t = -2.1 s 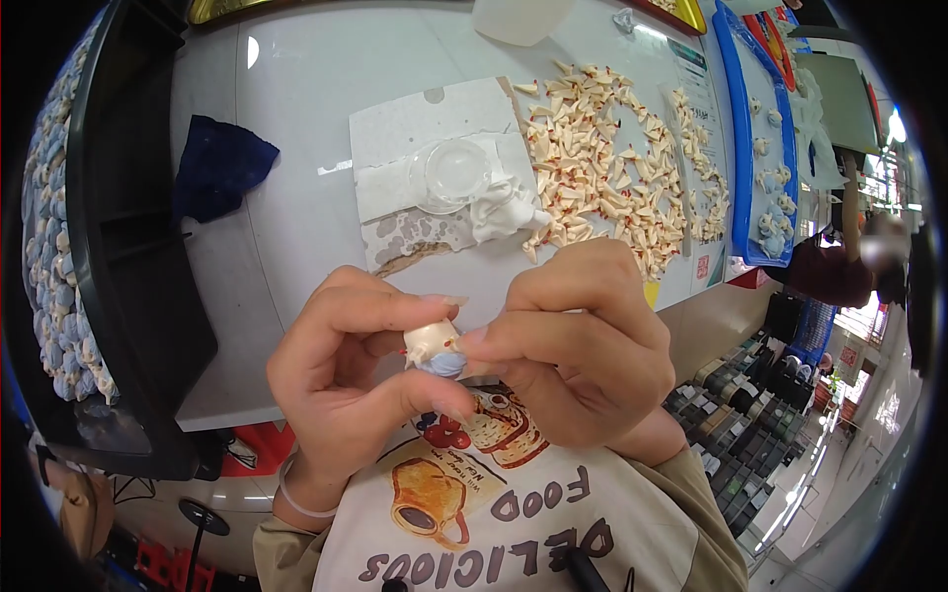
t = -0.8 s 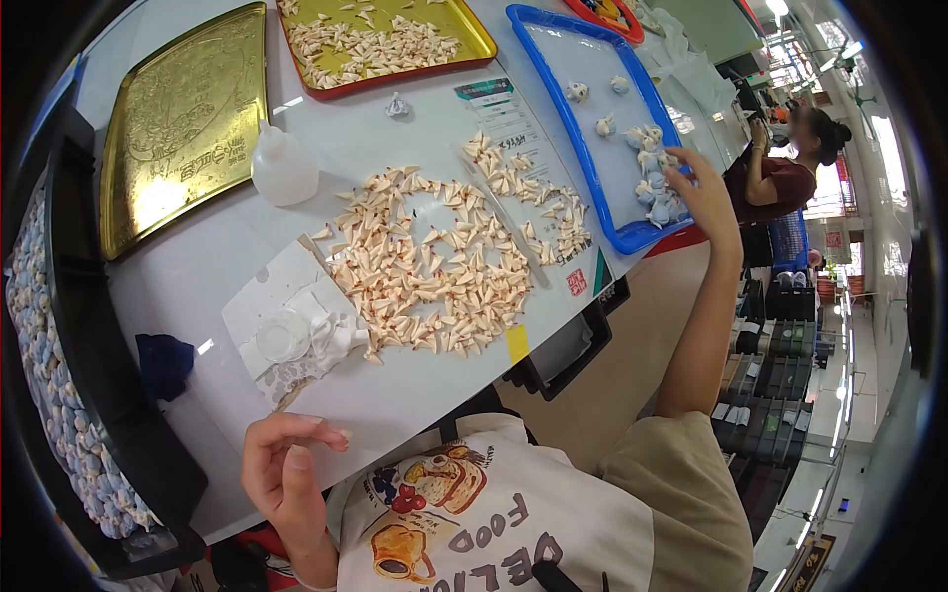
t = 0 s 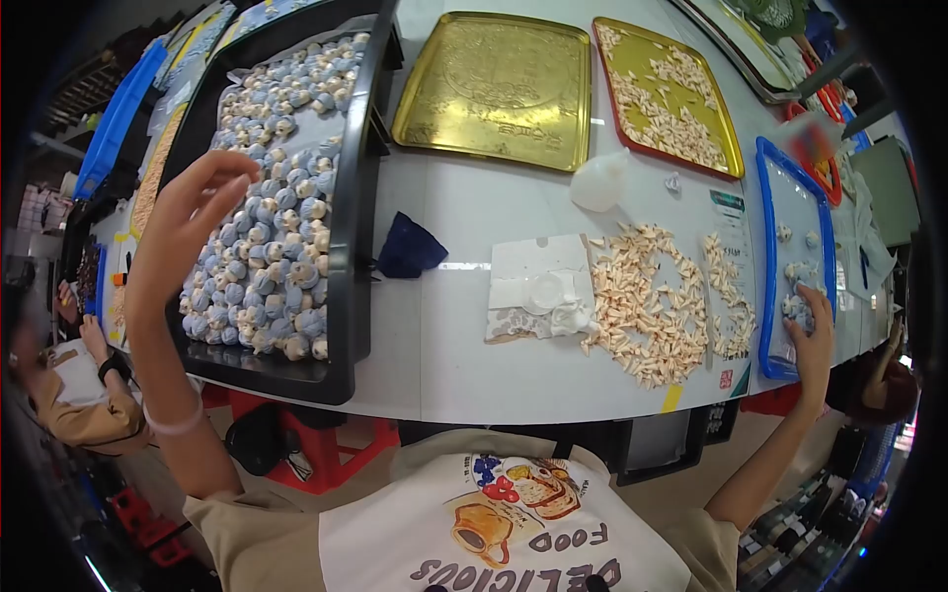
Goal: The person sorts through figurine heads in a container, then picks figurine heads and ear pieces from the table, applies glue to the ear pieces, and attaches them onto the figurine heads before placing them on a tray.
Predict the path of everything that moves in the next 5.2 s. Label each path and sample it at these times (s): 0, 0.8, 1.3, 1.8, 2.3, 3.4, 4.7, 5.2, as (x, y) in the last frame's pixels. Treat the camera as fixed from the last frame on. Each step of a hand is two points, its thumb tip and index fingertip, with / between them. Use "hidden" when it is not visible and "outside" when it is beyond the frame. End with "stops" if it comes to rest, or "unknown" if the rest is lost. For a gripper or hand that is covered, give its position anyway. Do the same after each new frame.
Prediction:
white paper liner: (304, 133) (304, 133) (304, 133) (304, 133) (304, 133) (304, 133) (304, 133) (303, 172)
bunch of blue-haired figurine heads: (267, 266) (279, 278) (284, 290) (298, 281) (291, 276) (295, 312) (293, 291) (293, 291)
left hand: (242, 178)/(251, 175) (281, 248)/(268, 222) (285, 328)/(296, 274) (355, 136)/(335, 126) (325, 160)/(313, 181) (305, 349)/(298, 314) (246, 261)/(255, 250) (217, 263)/(213, 263)
right hand: (797, 327)/(804, 289) (810, 315)/(813, 292) (816, 316)/(820, 294) (820, 339)/(821, 326) (808, 325)/(808, 312) (813, 325)/(812, 312) (813, 335)/(811, 323) (809, 328)/(806, 319)

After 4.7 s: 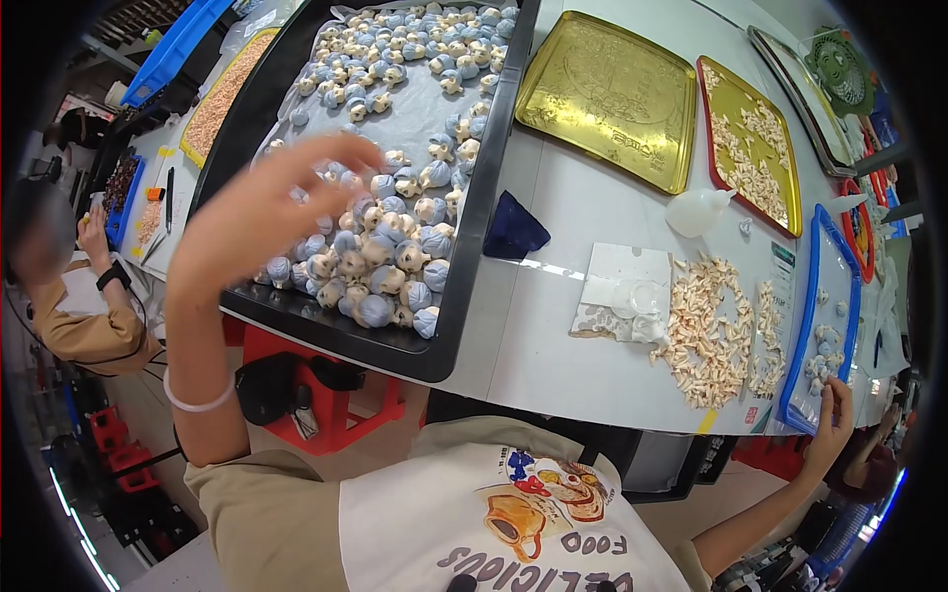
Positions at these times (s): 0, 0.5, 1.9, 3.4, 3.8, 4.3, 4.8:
white paper liner: (407, 126) (406, 122) (406, 121) (294, 179) (294, 179) (303, 186) (301, 190)
bunch of blue-haired figurine heads: (378, 244) (378, 244) (378, 244) (408, 250) (425, 263) (395, 239) (395, 239)
left hand: (365, 190)/(367, 183) (289, 192)/(281, 192) (290, 198)/(273, 216) (414, 262)/(406, 219) (438, 290)/(425, 251) (274, 229)/(270, 230) (267, 236)/(254, 223)
right hand: (829, 392)/(830, 381) (828, 385)/(827, 377) (826, 383)/(825, 375) (821, 373)/(820, 362) unknown

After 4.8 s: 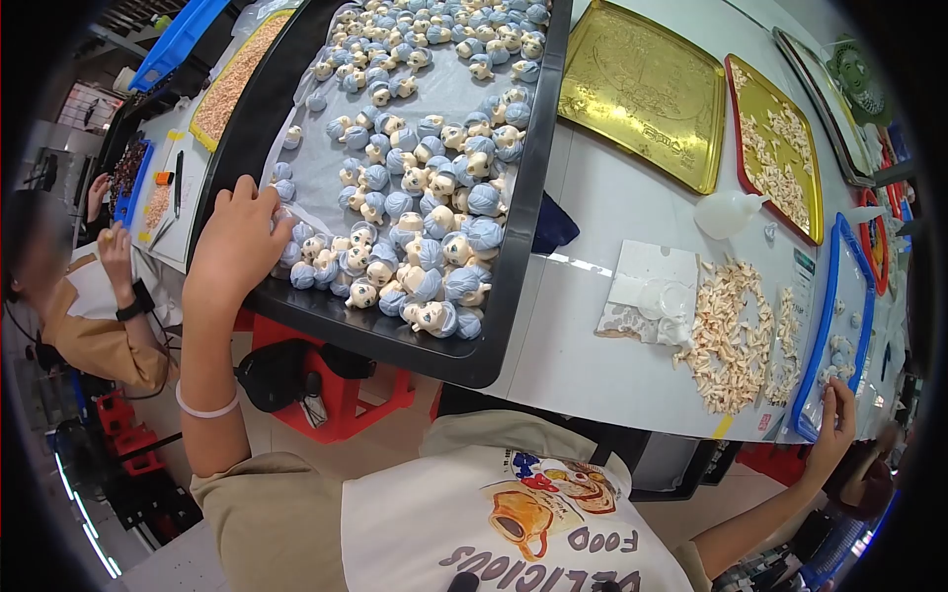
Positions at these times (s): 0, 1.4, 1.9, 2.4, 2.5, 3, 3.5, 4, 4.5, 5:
bunch of blue-haired figurine heads: (415, 229) (412, 232) (405, 234) (414, 232) (414, 234) (414, 232) (434, 223) (453, 213) (423, 223) (423, 223)
left hand: (280, 222)/(266, 209) (308, 220)/(291, 222) (350, 223)/(330, 230) (367, 227)/(313, 247) (366, 236)/(313, 246) (363, 234)/(343, 229) (434, 207)/(404, 183) (470, 209)/(441, 169) (282, 177)/(283, 168) (302, 210)/(287, 224)

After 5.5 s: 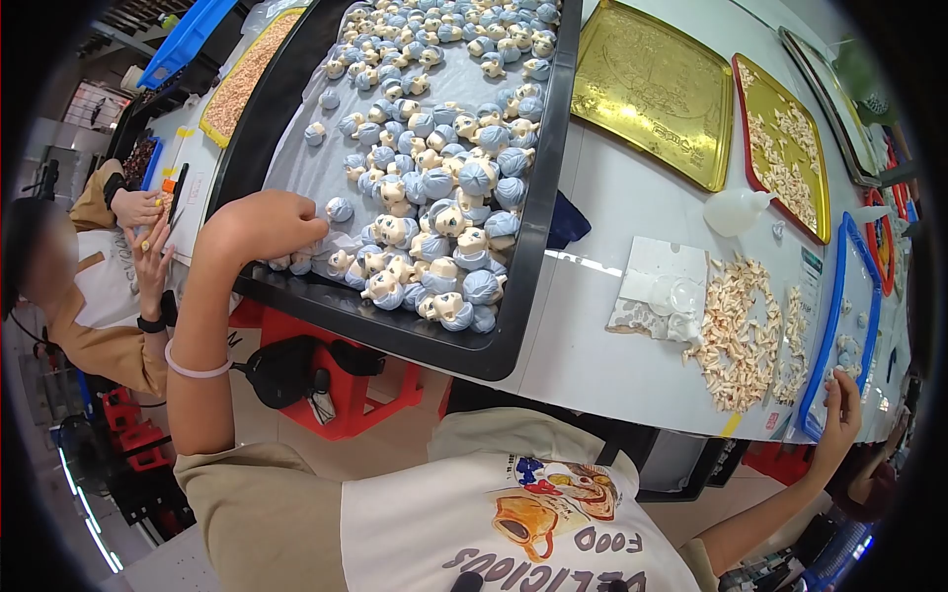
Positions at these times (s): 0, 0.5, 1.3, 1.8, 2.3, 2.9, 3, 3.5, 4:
bunch of blue-haired figurine heads: (437, 219) (437, 219) (435, 218) (455, 225) (456, 232) (430, 222) stops
left hand: (319, 224)/(299, 235) (344, 192)/(325, 193) (401, 141)/(407, 146) (486, 182)/(465, 159) (459, 199)/(448, 168) (264, 231)/(244, 220) (293, 257)/(281, 244) (305, 231)/(286, 224) (308, 252)/(293, 239)

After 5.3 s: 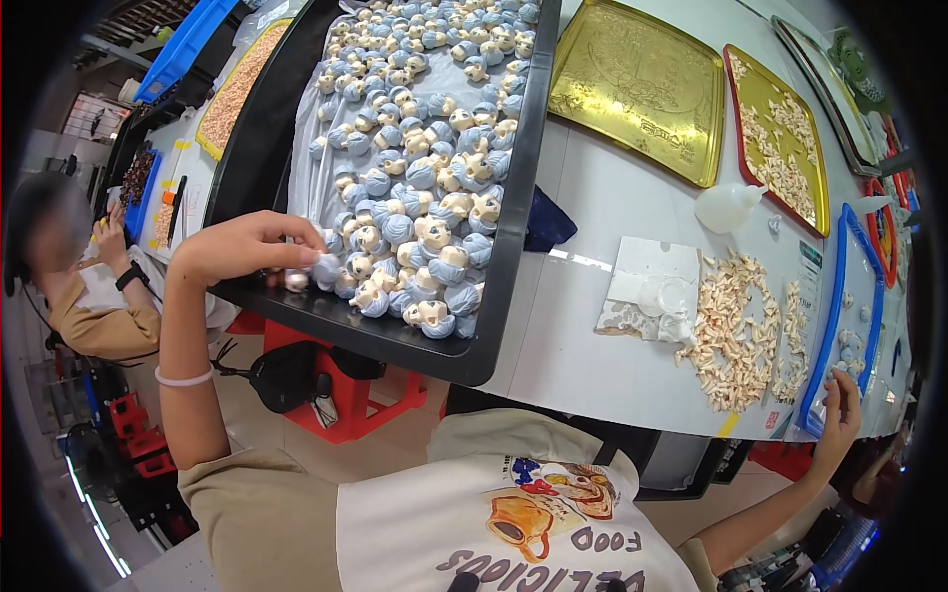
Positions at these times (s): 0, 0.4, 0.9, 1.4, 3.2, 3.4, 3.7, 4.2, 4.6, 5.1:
bunch of blue-haired figurine heads: (415, 232) (415, 234) (416, 231) (421, 234) (437, 229) (438, 230) (439, 227) (438, 229) (417, 227) (422, 231)
left hand: (319, 257)/(310, 269) (327, 282)/(313, 262) (347, 244)/(327, 210) (369, 263)/(356, 204) (439, 252)/(426, 212) (427, 244)/(429, 205) (423, 233)/(437, 188) (421, 270)/(430, 208) (354, 162)/(348, 154) (427, 167)/(409, 154)

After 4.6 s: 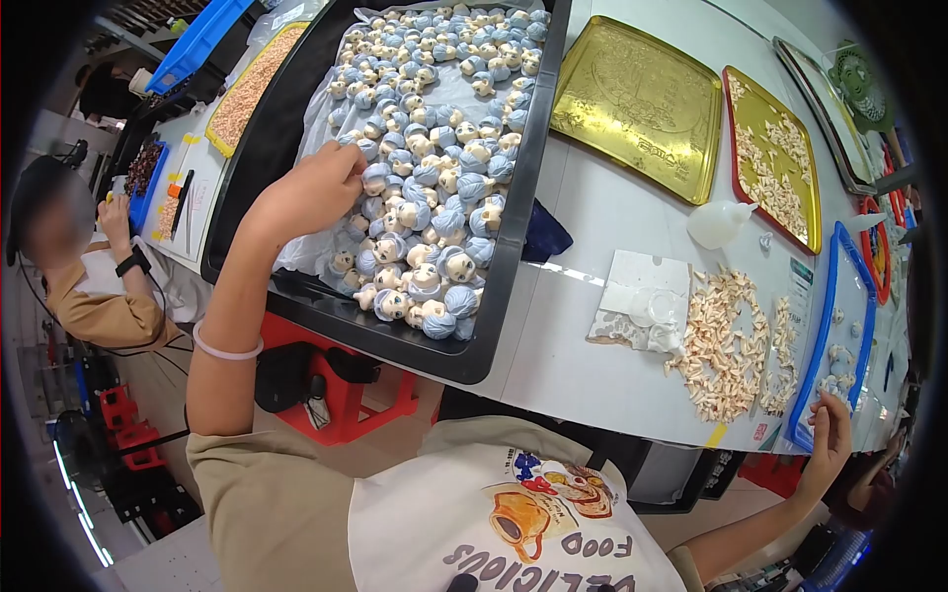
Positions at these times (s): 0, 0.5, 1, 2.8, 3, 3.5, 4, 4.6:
bunch of blue-haired figurine heads: (419, 234) (424, 237) (438, 236) (418, 241) (420, 243) (420, 244) (424, 246) (437, 247)
left hand: (363, 168)/(356, 160) (433, 176)/(416, 163) (420, 244)/(422, 201) (348, 224)/(334, 210) (363, 218)/(350, 216) (370, 224)/(355, 233) (399, 235)/(379, 222) (426, 226)/(420, 177)

